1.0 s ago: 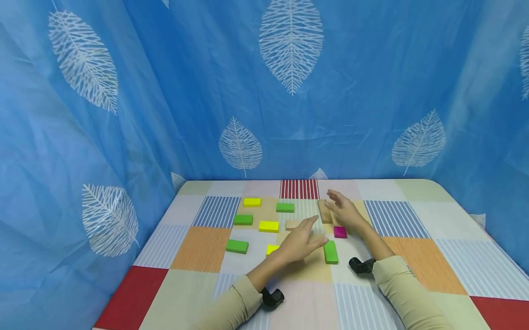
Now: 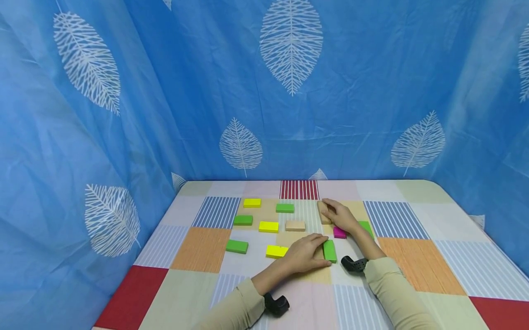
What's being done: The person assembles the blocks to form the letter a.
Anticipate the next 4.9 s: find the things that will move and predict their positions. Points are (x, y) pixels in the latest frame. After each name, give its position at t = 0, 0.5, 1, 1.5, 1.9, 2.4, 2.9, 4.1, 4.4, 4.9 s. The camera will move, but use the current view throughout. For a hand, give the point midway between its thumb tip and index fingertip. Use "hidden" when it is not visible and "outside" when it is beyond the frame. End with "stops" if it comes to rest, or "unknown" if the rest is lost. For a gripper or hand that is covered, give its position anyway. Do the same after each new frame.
green rectangular block: (330, 250) (326, 244) (325, 243) (323, 247) (324, 246) (323, 246) (323, 248) (322, 244) (322, 243) (323, 248)
plain wooden block: (324, 213) (322, 215) (322, 219) stops
left hand: (332, 251) (328, 245) (326, 244) (324, 247) (324, 247) (323, 247) (324, 247) (322, 243) (323, 242) (325, 249)
right hand: (325, 205) (324, 208) (323, 214) (324, 218) stops

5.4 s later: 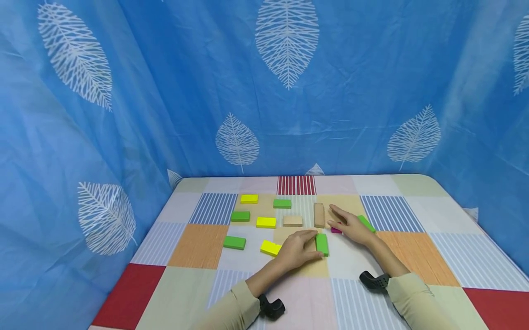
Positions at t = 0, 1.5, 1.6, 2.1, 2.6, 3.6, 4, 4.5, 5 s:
small magenta block: (336, 229) (323, 234) stops
right hand: (332, 214) (328, 232) (328, 232) (327, 233) (328, 233) (332, 220) (325, 207) stops

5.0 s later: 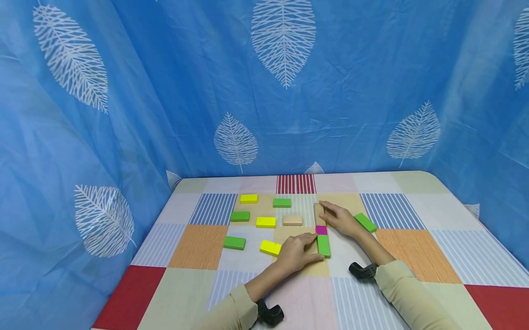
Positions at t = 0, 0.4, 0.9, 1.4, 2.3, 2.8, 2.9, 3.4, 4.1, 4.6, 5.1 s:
green rectangular block: (282, 203) (282, 203) (282, 203) (282, 203) (282, 203) (282, 203) (282, 203) (282, 203) (283, 203) (287, 199) (302, 201)
left hand: (323, 246) (323, 246) (322, 247) (323, 247) (322, 247) (317, 242) (313, 229) (287, 193) (283, 203) (288, 198) (303, 200)
right hand: (323, 208) (322, 208) (324, 209) (325, 221) (323, 226) stops

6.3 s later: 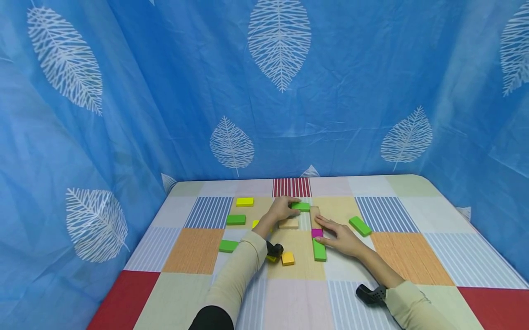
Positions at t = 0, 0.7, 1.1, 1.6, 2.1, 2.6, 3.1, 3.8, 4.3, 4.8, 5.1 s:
yellow rectangular block: (245, 202) (245, 202) (245, 202) (245, 202) (255, 201) (281, 207) stops
left hand: (303, 207) (272, 184) (249, 190) (244, 201) (253, 201) (279, 206) (282, 209) (282, 208) (287, 214) (288, 225) (290, 229)

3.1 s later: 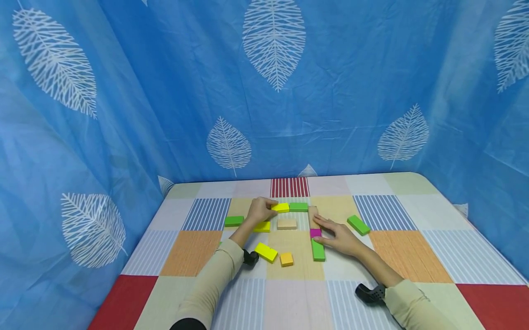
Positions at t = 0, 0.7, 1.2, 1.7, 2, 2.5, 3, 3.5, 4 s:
plain wooden block: (287, 224) (287, 224) (287, 224) (287, 223) (289, 227) (296, 234) stops
left hand: (279, 208) (279, 207) (284, 213) (286, 225) (288, 228) (295, 234) (298, 234) (299, 234) (294, 232)

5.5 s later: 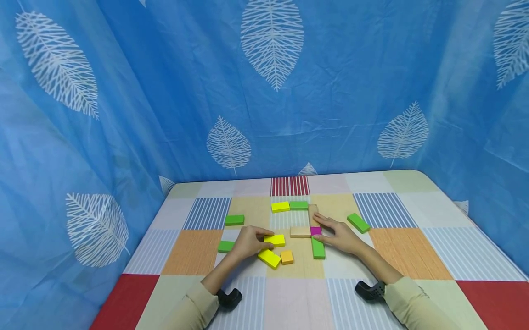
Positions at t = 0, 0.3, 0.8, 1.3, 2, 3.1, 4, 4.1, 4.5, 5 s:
yellow rectangular block: (269, 258) (269, 258) (269, 258) (269, 258) (269, 258) (269, 258) (275, 257) (279, 258) (295, 268) (296, 270)
small orange block: (287, 257) (287, 257) (287, 257) (287, 257) (287, 257) (287, 257) (291, 259) (294, 261) (311, 273) (316, 275)
left hand: (276, 240) (278, 233) (281, 232) (281, 233) (280, 232) (284, 252) (292, 261) (295, 262) (312, 274) (300, 252)

